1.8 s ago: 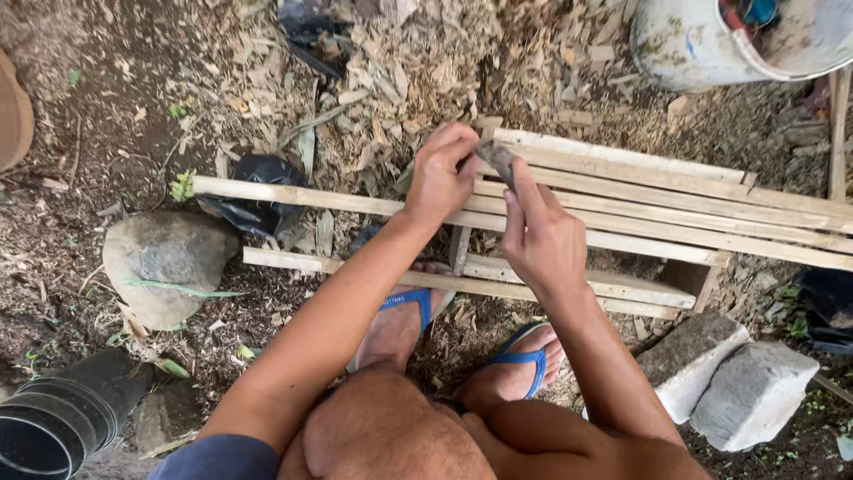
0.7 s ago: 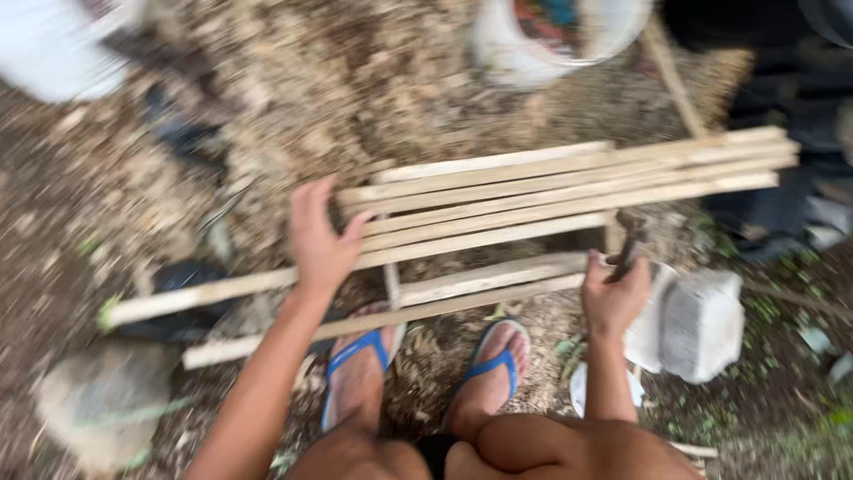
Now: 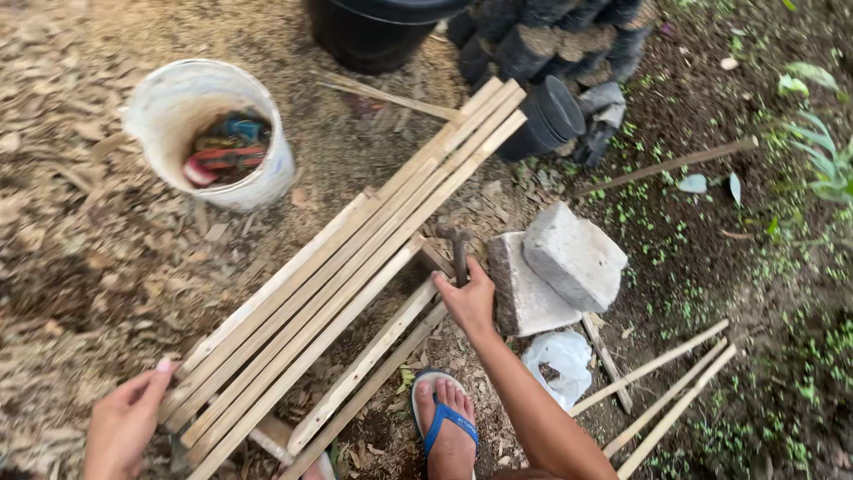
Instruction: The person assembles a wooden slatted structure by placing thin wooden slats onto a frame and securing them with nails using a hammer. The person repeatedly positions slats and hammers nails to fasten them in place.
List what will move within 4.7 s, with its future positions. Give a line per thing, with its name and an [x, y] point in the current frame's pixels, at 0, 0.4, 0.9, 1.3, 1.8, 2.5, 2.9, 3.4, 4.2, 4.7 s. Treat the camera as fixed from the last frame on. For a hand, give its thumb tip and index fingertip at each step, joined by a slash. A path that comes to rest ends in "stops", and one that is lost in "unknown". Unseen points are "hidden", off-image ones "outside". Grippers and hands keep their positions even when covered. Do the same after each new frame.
hammer: [458, 253] [514, 267] [711, 438] outside outside outside hidden hidden hidden outside
wooden slatted frame: [327, 313] [341, 315] [503, 370] [518, 428] [491, 455] [493, 437] [478, 435] [499, 433] [451, 401] [470, 318]
broken grey concrete block: [576, 256] [576, 256] [576, 256] [576, 256] [576, 256] [576, 256] [576, 256] [559, 250] [351, 318] [366, 277]
left hand: [165, 362]/[172, 364] [149, 373]/[156, 370] [339, 319]/[338, 314] [418, 336]/[400, 333] [368, 380]/[361, 370] [379, 369]/[364, 362] outside/[333, 460] outside/[377, 438] outside/[319, 454] [386, 405]/[373, 373]
right hand: [437, 273]/[456, 272] [483, 291]/[499, 287] [645, 429]/[659, 439] outside outside outside [595, 372]/[633, 345] [563, 289]/[590, 208] [379, 321]/[361, 270] [442, 294]/[431, 257]

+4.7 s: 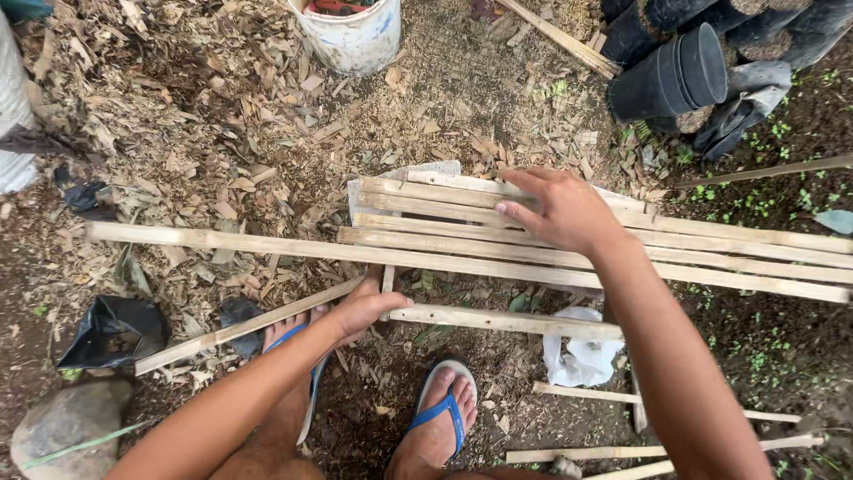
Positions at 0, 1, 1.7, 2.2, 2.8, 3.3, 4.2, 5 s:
hammer: [565, 468] [571, 473] [572, 479] [596, 405] [419, 202] [445, 197] [452, 203] [440, 204]
left hand: [407, 302]/[405, 275] [404, 199]/[401, 186] [404, 205]/[407, 193] [410, 204]/[411, 200] [405, 201]/[406, 193] [411, 203]/[414, 197] [407, 203]/[410, 194] [392, 193]/[384, 213]
right hand: [502, 208]/[504, 172] [585, 453]/[604, 468] outside [572, 429]/[579, 428] [443, 234]/[445, 201] [463, 234]/[467, 202] [460, 239]/[464, 204] [458, 243]/[463, 210]

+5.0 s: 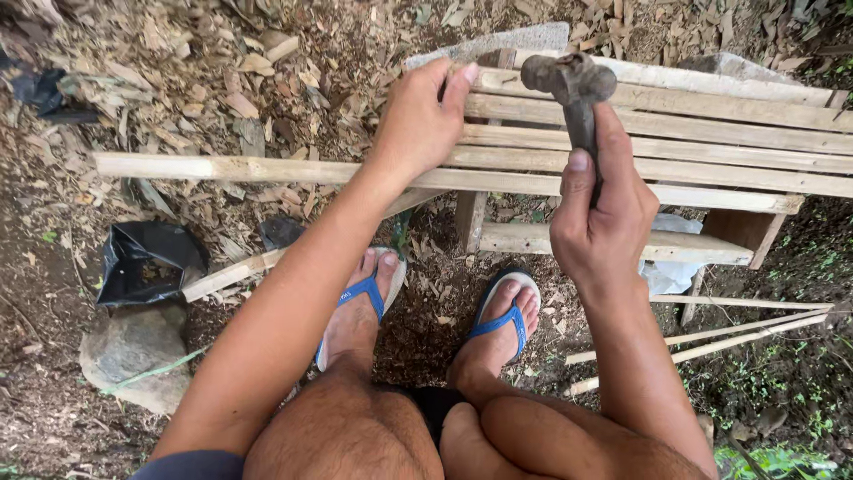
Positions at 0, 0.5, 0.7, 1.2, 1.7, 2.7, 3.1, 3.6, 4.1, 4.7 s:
hammer: [576, 99] [550, 90] [629, 114] [538, 95] [586, 105] [549, 323] [486, 270] [507, 290] stops
wooden slatted frame: [653, 149] [649, 149] [689, 158] [645, 147] [653, 148] [614, 162] [596, 173] [614, 173] [645, 172] [643, 176]
left hand: [472, 71]/[456, 99] [473, 73]/[453, 113] [473, 77]/[455, 116] [475, 75]/[453, 115] [475, 72]/[454, 109] [459, 39]/[466, 30] [449, 42]/[450, 41] [429, 63]/[405, 91] [474, 68]/[464, 120] [466, 72]/[452, 118]
right hand: [581, 153]/[599, 105] [575, 147]/[597, 97] [601, 157]/[629, 103] [569, 154]/[586, 110] [573, 156]/[590, 101] [544, 339]/[549, 309] [468, 261]/[470, 234] [445, 202]/[462, 157] [444, 195]/[459, 156] [446, 190]/[457, 158]

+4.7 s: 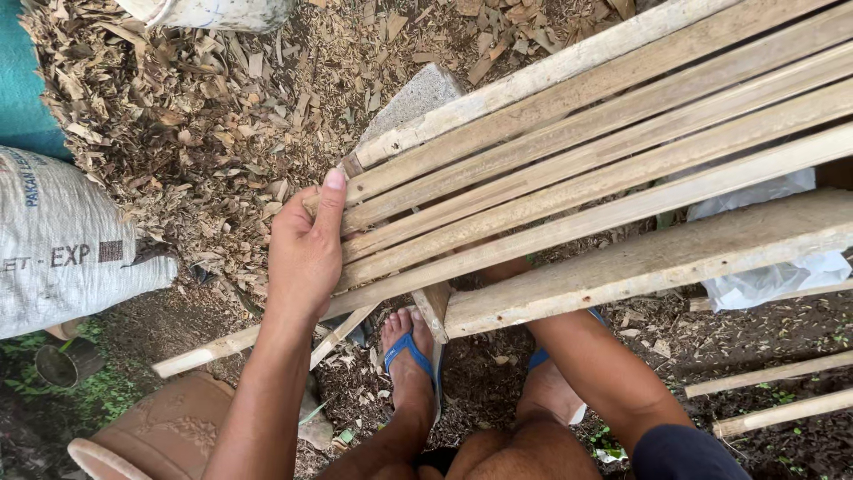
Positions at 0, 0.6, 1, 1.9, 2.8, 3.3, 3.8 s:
hammer: [530, 326] [530, 326] [530, 326] [530, 326] [519, 301] [547, 237] [538, 223]
wooden slatted frame: [600, 167] [578, 145] [577, 124] [555, 164] [578, 138] [588, 150] [573, 139]
left hand: [333, 177]/[359, 207] [353, 147]/[358, 158] [363, 141]/[363, 150] [527, 330]/[536, 311] [363, 172]/[361, 165] [376, 177]/[374, 175] [379, 195]/[372, 196]
right hand: [454, 233]/[451, 200] [625, 313]/[626, 297] [749, 238]/[765, 231] [641, 317]/[689, 285] [551, 323]/[556, 303] [558, 258]/[560, 218] [564, 230]/[557, 177]

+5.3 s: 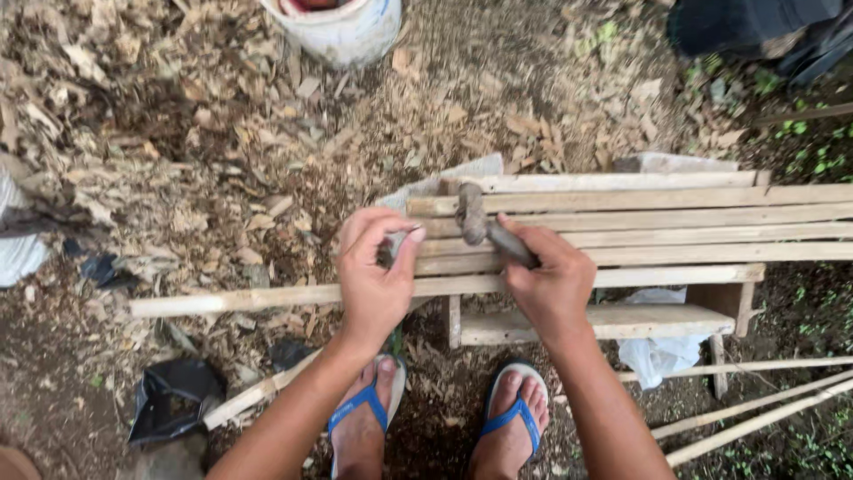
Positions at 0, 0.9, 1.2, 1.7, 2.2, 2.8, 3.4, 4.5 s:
hammer: [490, 229] [490, 232] [498, 227] [474, 253] [495, 264] [486, 252] [521, 256] [487, 260]
small metal nail: [416, 228] [455, 227] [456, 229] [454, 221] [461, 226] [459, 219] [457, 228] [457, 228]
left hand: [418, 236]/[414, 233] [455, 233]/[450, 226] [456, 231]/[454, 230] [456, 230]/[456, 225] [455, 228]/[456, 225] [454, 226]/[456, 223] [438, 219]/[427, 225] [439, 216]/[425, 240]
right hand: [507, 245]/[503, 221] [499, 234]/[502, 227] [506, 251]/[518, 222] [520, 285]/[518, 244] [530, 285]/[531, 247] [526, 281]/[529, 243] [546, 288]/[542, 272] [529, 296]/[531, 259]

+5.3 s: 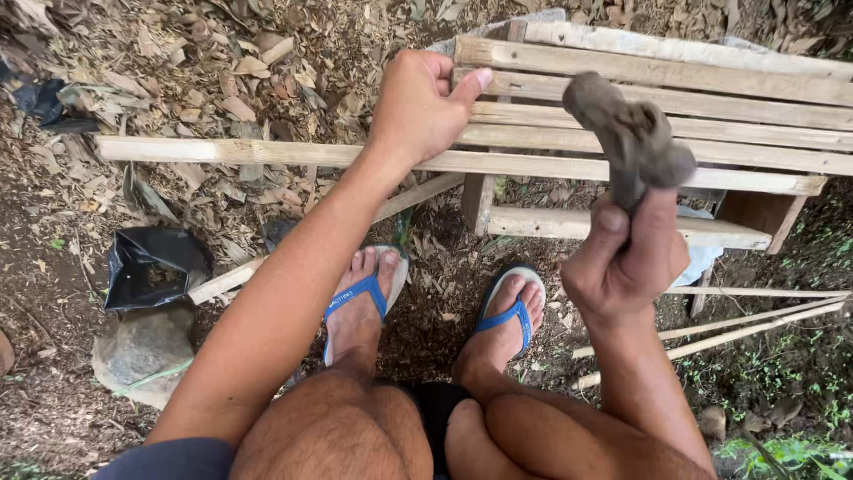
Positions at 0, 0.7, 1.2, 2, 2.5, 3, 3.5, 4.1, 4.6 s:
hammer: [629, 141] [564, 107] [661, 187] [550, 113] [677, 155] [553, 99] [610, 137] [538, 104] [723, 132]
wooden slatted frame: [680, 131] [654, 125] [656, 124] [648, 127] [641, 133] [652, 124] stops
right hand: [607, 183]/[636, 131] [587, 187]/[603, 153] [608, 193]/[600, 176] [600, 209]/[615, 166] [619, 198]/[646, 164] [576, 181]/[599, 140] [599, 181]/[619, 143] [567, 184]/[590, 126] [654, 214]/[676, 174]

